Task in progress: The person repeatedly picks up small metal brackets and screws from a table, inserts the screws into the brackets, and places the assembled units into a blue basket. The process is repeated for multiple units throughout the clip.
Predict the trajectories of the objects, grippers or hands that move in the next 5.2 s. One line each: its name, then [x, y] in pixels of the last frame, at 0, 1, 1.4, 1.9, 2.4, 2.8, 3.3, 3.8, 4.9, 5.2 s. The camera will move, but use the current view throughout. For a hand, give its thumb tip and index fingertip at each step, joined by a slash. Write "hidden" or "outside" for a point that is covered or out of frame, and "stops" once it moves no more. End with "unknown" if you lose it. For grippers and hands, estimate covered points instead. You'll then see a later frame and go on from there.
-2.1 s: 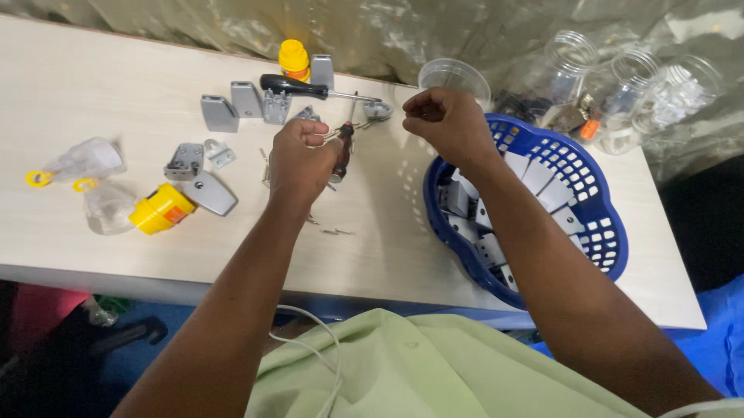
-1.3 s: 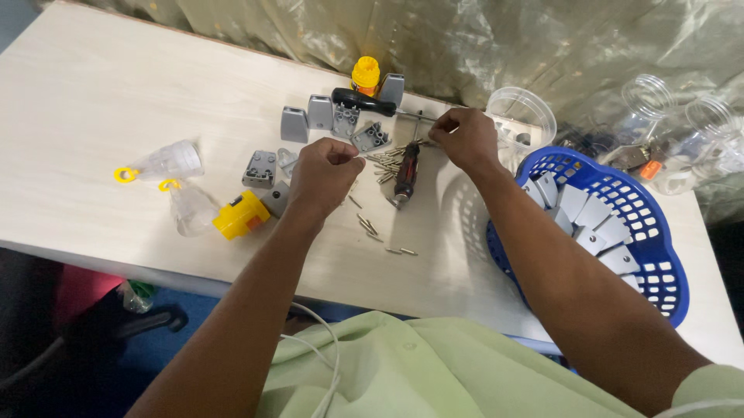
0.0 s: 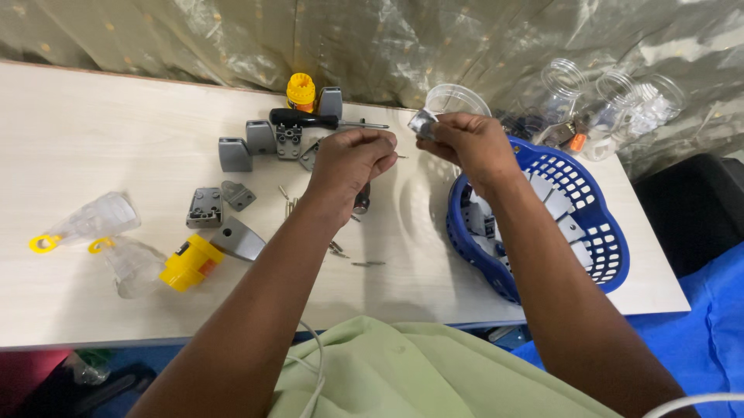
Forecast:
small metal latch piece: [423, 123] [434, 107] hidden hidden hidden hidden hidden hidden hidden hidden
grey metal bracket: [310, 156] [310, 156] [310, 156] [310, 156] [316, 144] [296, 147] [245, 175] [274, 172] [260, 198] [270, 196]
left hand: [391, 141]/[394, 140] [371, 144]/[371, 142] [340, 166]/[343, 166] [241, 159]/[247, 162] [191, 158]/[198, 155] [280, 170]/[253, 143] [267, 170]/[263, 174] [292, 197]/[255, 181] [339, 183]/[314, 164] [313, 183]/[295, 160]
right hand: [434, 129]/[427, 127] [444, 102]/[449, 101] [382, 122]/[381, 118] [321, 149]/[327, 132] [319, 140]/[329, 135] [302, 139]/[309, 146] [304, 188]/[301, 180] [300, 209]/[307, 194] [459, 123]/[461, 109] [447, 105]/[449, 97]

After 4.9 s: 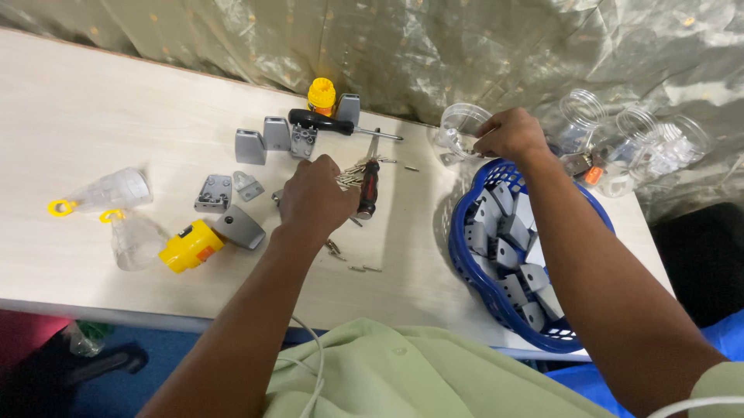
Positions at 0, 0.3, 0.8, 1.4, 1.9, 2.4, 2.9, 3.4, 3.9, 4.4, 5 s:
grey metal bracket: [279, 199] [289, 198] [303, 198] [376, 199] [454, 222] [545, 236] [534, 192] [523, 193] [511, 199] stops
left hand: [356, 193]/[334, 173] [331, 191]/[316, 167] [294, 212]/[292, 191] [373, 220]/[358, 183] [436, 243]/[441, 204] [531, 248]/[543, 206] [531, 253]/[530, 222] [522, 247]/[518, 220] [514, 245]/[509, 218] [509, 240]/[503, 214] [481, 228]/[475, 207]
right hand: [481, 149]/[485, 136] [470, 130]/[473, 123] [374, 168]/[370, 162] [382, 222]/[374, 186] [457, 243]/[456, 208] [543, 260]/[549, 238] [529, 205]/[543, 194] [521, 206]/[536, 190] [512, 215]/[525, 194] [517, 213]/[520, 196] [523, 203]/[528, 188]

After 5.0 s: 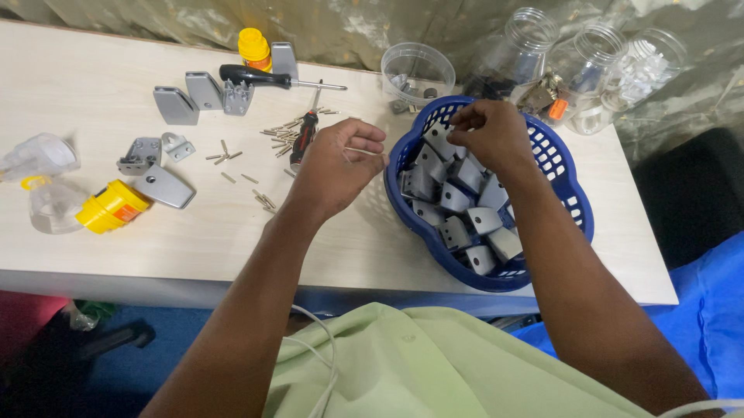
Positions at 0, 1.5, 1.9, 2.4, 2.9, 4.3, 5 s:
grey bracket cover with hole: [164, 187] [170, 180] [208, 169] [262, 144] [293, 130] [535, 145] [530, 147]
grey metal bracket: [139, 156] [140, 144] [153, 113] [201, 139] [228, 140] [220, 138] [220, 138]
left hand: [384, 161]/[382, 141] [157, 156]/[125, 159] [159, 103]/[157, 117] [213, 125]/[211, 132] [234, 166]/[222, 139] [524, 142]/[524, 132] [518, 140]/[514, 133]
right hand: [450, 139]/[456, 122] [143, 201]/[171, 172] [196, 169]/[210, 158] [251, 141]/[255, 129] [277, 121]/[289, 120] [534, 160]/[547, 147] [537, 154]/[554, 145]

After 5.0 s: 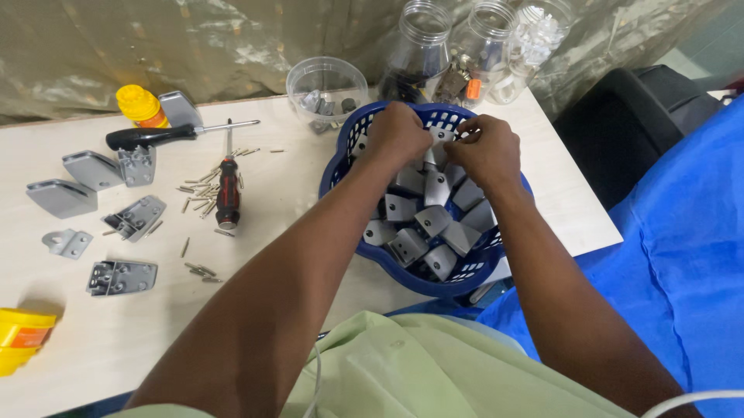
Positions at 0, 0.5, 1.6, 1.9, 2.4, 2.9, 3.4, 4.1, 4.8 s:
grey bracket cover with hole: [439, 142] [420, 152] [420, 152] [420, 152] [420, 152] [420, 152] [420, 152] hidden hidden
grey bracket base half: [122, 278] hidden [167, 234] [185, 226] [212, 218] [238, 230] [318, 214] [437, 149] [473, 148]
left hand: [427, 137]/[422, 130] [194, 201]/[182, 185] [133, 250]/[112, 233] [151, 252]/[136, 212] [124, 234]/[165, 241] [188, 241]/[193, 229] [288, 225]/[295, 203] [442, 177]/[428, 153] [482, 158]/[466, 130]
right hand: [448, 147]/[461, 133] [272, 163]/[273, 158] [182, 246]/[180, 231] [199, 239]/[193, 229] [211, 223]/[205, 207] [247, 254]/[230, 206] [328, 222]/[323, 197] [458, 174]/[459, 160] [494, 167]/[496, 153]

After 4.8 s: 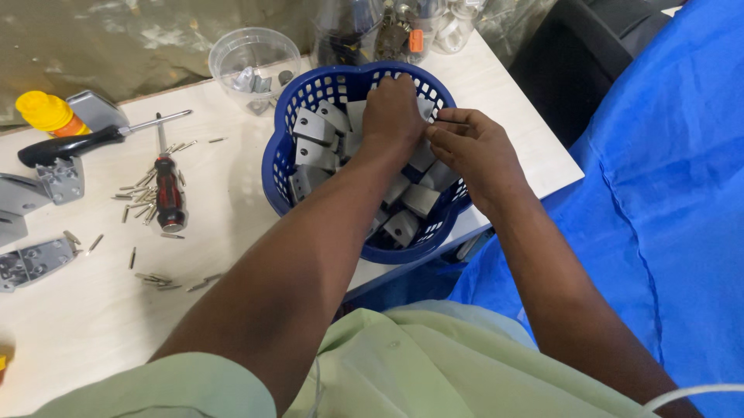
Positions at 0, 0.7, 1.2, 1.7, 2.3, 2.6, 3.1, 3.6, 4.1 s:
grey bracket base half: [423, 111] [384, 114] stops
grey metal bracket: [35, 264] [35, 264] [40, 262] [44, 260] [29, 233] [52, 202] [62, 185] [67, 196] [79, 202]
left hand: [429, 122]/[408, 93] [363, 92]/[347, 77] [30, 232]/outside [4, 281]/outside outside outside outside outside outside
right hand: [433, 131]/[438, 115] [384, 121]/[387, 104] [123, 194]/[124, 172] [6, 275]/[13, 249] outside/[23, 254] [27, 220]/[27, 233] [44, 205]/[28, 223] outside [8, 217]/[1, 178]

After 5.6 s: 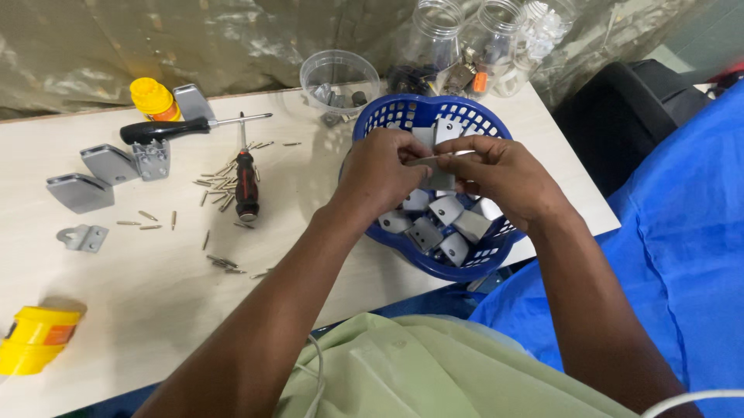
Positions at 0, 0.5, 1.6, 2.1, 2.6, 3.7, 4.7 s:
grey metal bracket: [437, 170] [437, 130] [422, 139] [416, 139] hidden hidden hidden
grey metal bracket: [152, 159] [152, 159] [152, 159] [152, 159] [152, 159] [165, 157] [218, 170]
left hand: [427, 173]/[423, 155] [422, 137]/[420, 129] [406, 135]/[388, 126] [400, 123]/[374, 110] [271, 134]/[268, 129] [79, 219]/[86, 216] [117, 198]/[129, 183]
right hand: [447, 164]/[437, 157] [452, 127]/[449, 115] [422, 129]/[424, 113] [427, 129]/[432, 111] [332, 134]/[331, 120] [133, 195]/[144, 175] [145, 206]/[145, 206]

